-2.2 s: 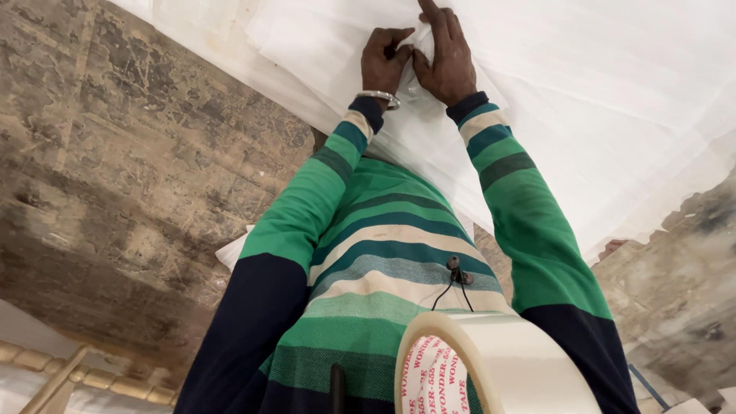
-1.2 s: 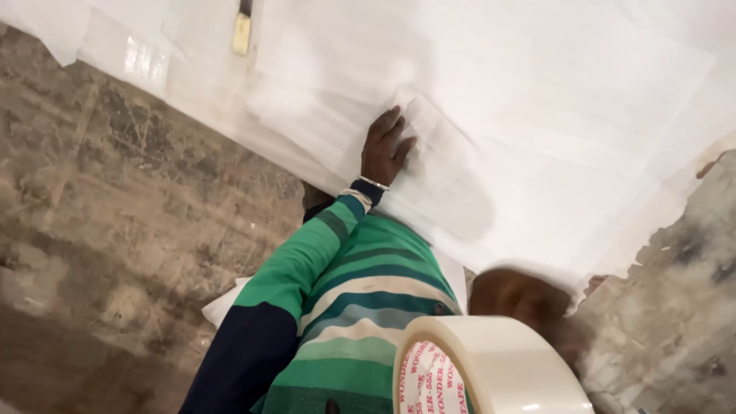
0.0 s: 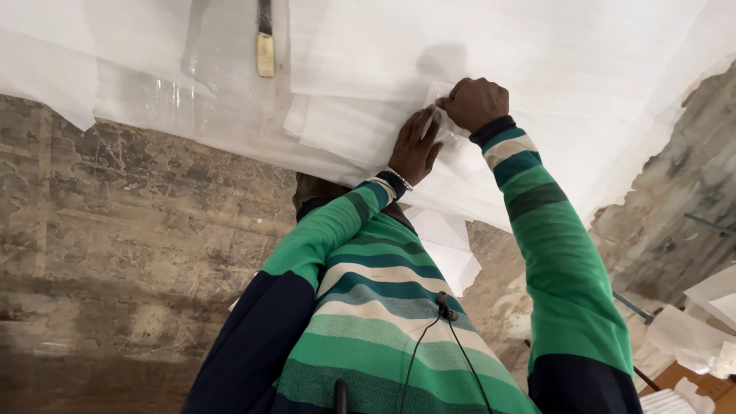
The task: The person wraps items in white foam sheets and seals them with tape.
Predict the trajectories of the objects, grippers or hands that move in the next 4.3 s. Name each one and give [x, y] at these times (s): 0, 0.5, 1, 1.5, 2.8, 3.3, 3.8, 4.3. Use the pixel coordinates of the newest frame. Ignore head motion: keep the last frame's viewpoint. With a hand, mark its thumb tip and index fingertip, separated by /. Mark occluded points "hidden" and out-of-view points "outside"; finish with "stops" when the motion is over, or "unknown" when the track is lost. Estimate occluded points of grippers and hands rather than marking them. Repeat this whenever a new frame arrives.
small foam-wrapped bundle: [446, 127] [439, 127] [440, 129] [440, 139] [424, 147] [419, 139] stops
roll of clear packing tape: [465, 113] [461, 113] [468, 124] [461, 130] [440, 126] [429, 117] stops
left hand: [443, 142]/[438, 112] [432, 140]/[425, 106] [442, 138]/[434, 98] [450, 136]/[444, 92] [428, 124]/[430, 85] [419, 106]/[422, 76] [423, 119]/[422, 76] [421, 117]/[419, 76]
right hand: [438, 101]/[456, 107] [435, 102]/[461, 111] [451, 122]/[464, 86] [443, 119]/[440, 107] [456, 128]/[467, 118] [438, 134]/[455, 126] [435, 128]/[458, 111] [441, 140]/[456, 125]

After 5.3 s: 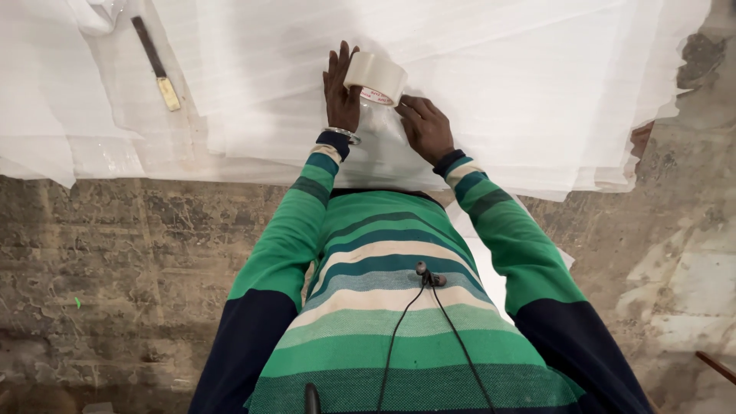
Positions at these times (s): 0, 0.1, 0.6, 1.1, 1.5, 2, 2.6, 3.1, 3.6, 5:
small foam-wrapped bundle: [377, 110] [376, 111] [375, 110] [376, 106] [377, 101] [377, 98] [366, 98] [361, 93] [359, 90] [367, 77]
roll of clear packing tape: [375, 78] [374, 78] [375, 78] [373, 74] [374, 73] [377, 67] [374, 69] [374, 70] [371, 78] [433, 96]
left hand: [361, 77]/[358, 47] [359, 78]/[356, 46] [359, 80]/[356, 48] [359, 77]/[353, 44] [363, 75]/[351, 44] [363, 73]/[351, 42] [392, 100]/[334, 46] [394, 104]/[337, 53] [386, 102]/[339, 56] [400, 126]/[399, 74]
right hand: [406, 119]/[399, 104] [407, 131]/[398, 104] [395, 128]/[393, 118] [390, 107]/[400, 102] [385, 100]/[400, 87] [399, 99]/[411, 68] [387, 57]/[390, 60] [393, 57]/[405, 50] [366, 77]/[357, 47] [411, 100]/[413, 88]

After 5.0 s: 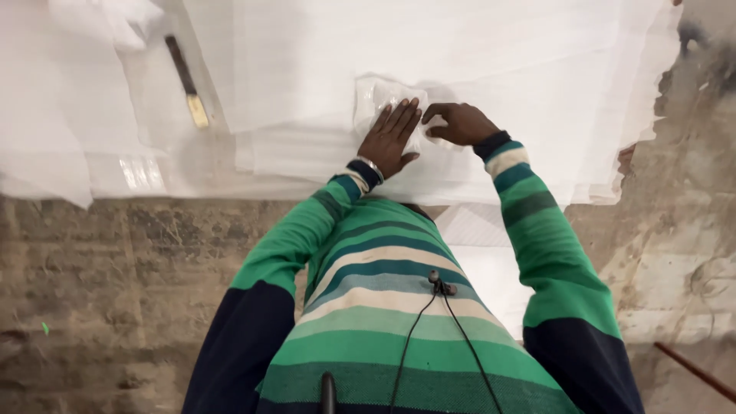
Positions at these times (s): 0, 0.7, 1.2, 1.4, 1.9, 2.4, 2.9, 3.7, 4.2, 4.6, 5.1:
small foam-wrapped bundle: [389, 108] [401, 106] [402, 107] [399, 110] [404, 112] [369, 153] [237, 131] [181, 19] [132, 35] stops
roll of clear packing tape: [446, 127] [469, 133] [499, 127] [519, 127] [561, 161] stops
knife with pale yellow handle: [187, 83] [187, 83] [187, 83] [187, 83] [187, 83] [187, 83] [187, 83] [187, 83] [194, 107] [243, 118] [482, 138]
left hand: [418, 154]/[420, 107] [446, 126]/[448, 118] [440, 123]/[441, 121] [435, 123]/[446, 85] [389, 108]/[362, 85] [366, 147]/[353, 132] [235, 137]/[218, 129] outside [178, 138]/[173, 136] [205, 141]/[203, 139] [271, 98]/[242, 85]
right hand: [429, 131]/[429, 119] [445, 129]/[448, 123] [458, 130]/[456, 132] [475, 133]/[478, 118] [426, 133]/[452, 111] [386, 158]/[400, 127] [361, 157]/[362, 134] [376, 166]/[382, 150] [207, 143]/[200, 116] [260, 154]/[255, 136] [468, 159]/[491, 150]

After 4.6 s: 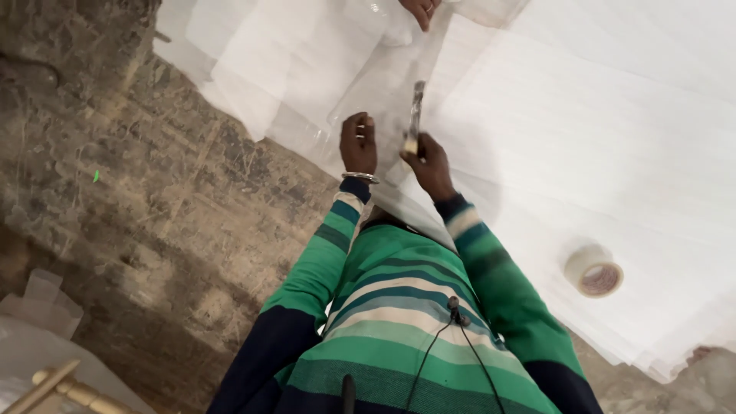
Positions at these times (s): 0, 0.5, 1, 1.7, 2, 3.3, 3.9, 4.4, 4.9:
knife with pale yellow handle: [415, 120] [580, 251] [623, 289] [724, 228] [645, 160] [478, 181] [545, 172] [573, 168] [647, 118]
white foam sheet: [587, 138] [587, 138] [600, 150] [565, 135] [522, 129] [521, 147] stops
left hand: [371, 119]/[366, 115] [432, 112]/[418, 88] [432, 110]/[408, 104] [390, 129]/[377, 133] [417, 142]/[397, 113] [441, 156]/[423, 129] [421, 160]/[404, 125] [571, 136]/[570, 117] [580, 162]/[579, 123]
right hand: [402, 154]/[407, 137] [571, 263]/[596, 267] [614, 296]/[633, 303] [726, 214]/[734, 212] [648, 183]/[660, 171] [488, 193]/[483, 175] [562, 185]/[568, 159] [588, 185]/[588, 168] [685, 133]/[684, 114]

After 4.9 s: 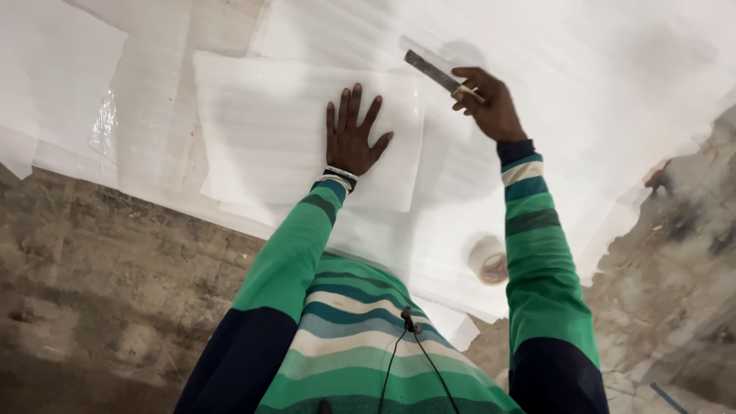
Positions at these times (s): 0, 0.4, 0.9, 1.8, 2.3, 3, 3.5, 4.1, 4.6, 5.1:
knife with pale yellow handle: [444, 79] [435, 50] [426, 76] [460, 56] [462, 57] [448, 69] [457, 76] [425, 97] [425, 114] [424, 130]
left hand: [389, 132]/[377, 93] [387, 138]/[375, 101] [385, 141]/[372, 105] [382, 141]/[368, 104] [381, 141]/[367, 105] [380, 142]/[366, 105] [379, 140]/[366, 103] [379, 137]/[368, 101] [376, 135]/[364, 100] [377, 133]/[364, 97]
right hand: [458, 92]/[454, 74] [450, 51]/[443, 47] [431, 76]/[426, 74] [476, 57]/[472, 56] [473, 59]/[470, 57] [456, 71]/[451, 70] [467, 74]/[463, 72] [429, 100]/[425, 93] [427, 112]/[422, 107] [426, 127]/[422, 123]

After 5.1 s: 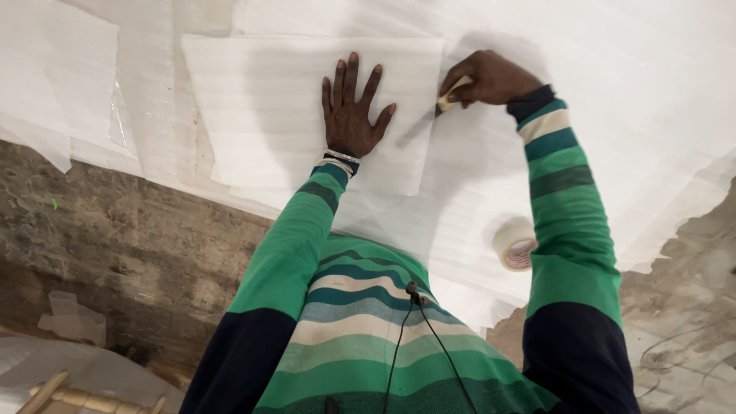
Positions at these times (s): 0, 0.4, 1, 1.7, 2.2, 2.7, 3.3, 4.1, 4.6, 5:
knife with pale yellow handle: [435, 112] [428, 139] [443, 159] [485, 184] [503, 227] [503, 227] [503, 227] [503, 227] [503, 227] [539, 166]
white foam sheet: [315, 113] [315, 113] [315, 113] [315, 113] [325, 120] [402, 130] [355, 189] [176, 61] [139, 37] [139, 37]
left hand: [394, 105]/[378, 65] [391, 104]/[375, 64] [387, 98]/[372, 58] [386, 94]/[372, 54] [381, 80]/[371, 44] [300, 144]/[262, 129] [282, 157]/[264, 137] [172, 138]/[179, 136] [181, 137]/[149, 146] [307, 171]/[280, 145]
right hand: [449, 96]/[445, 91] [440, 119]/[433, 114] [455, 140]/[447, 135] [501, 167]/[495, 160] [414, 137]/[431, 124] [498, 145]/[509, 135] [465, 215]/[472, 186] [311, 32]/outside [411, 154]/[423, 135] [534, 178]/[546, 149]

